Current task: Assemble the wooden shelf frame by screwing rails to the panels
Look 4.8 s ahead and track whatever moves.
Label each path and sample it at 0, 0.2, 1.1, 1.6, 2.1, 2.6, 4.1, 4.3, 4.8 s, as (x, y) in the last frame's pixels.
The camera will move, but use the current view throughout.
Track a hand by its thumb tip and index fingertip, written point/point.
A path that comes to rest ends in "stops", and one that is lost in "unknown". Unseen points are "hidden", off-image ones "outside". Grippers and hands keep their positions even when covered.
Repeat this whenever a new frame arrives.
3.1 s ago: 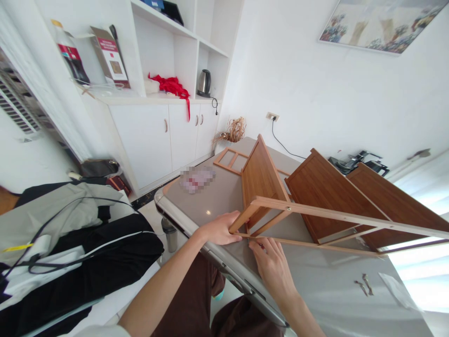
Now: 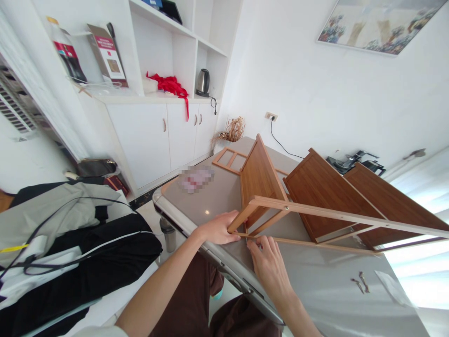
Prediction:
wooden shelf frame with three panels: (311, 200) (311, 200) (311, 200) (310, 201) (311, 201) (311, 201) (312, 202) (313, 202) (322, 202)

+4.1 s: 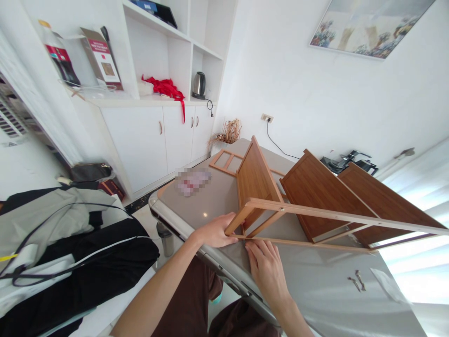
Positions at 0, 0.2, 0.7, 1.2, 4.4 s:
wooden shelf frame with three panels: (307, 202) (308, 203) (316, 202) (326, 203) (356, 204)
left hand: (237, 241)/(245, 223) (237, 241)/(244, 223) (238, 241)/(243, 224) (239, 241)/(245, 225) (275, 141)/(274, 117)

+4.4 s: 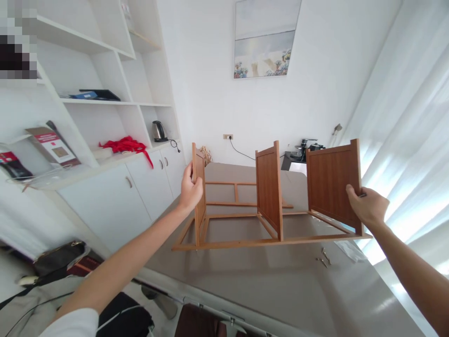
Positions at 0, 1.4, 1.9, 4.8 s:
wooden shelf frame with three panels: (271, 201) (267, 195) (265, 194) (269, 206)
left hand: (200, 177)/(194, 159) (197, 261)/(202, 252) (192, 246)/(197, 246) unknown

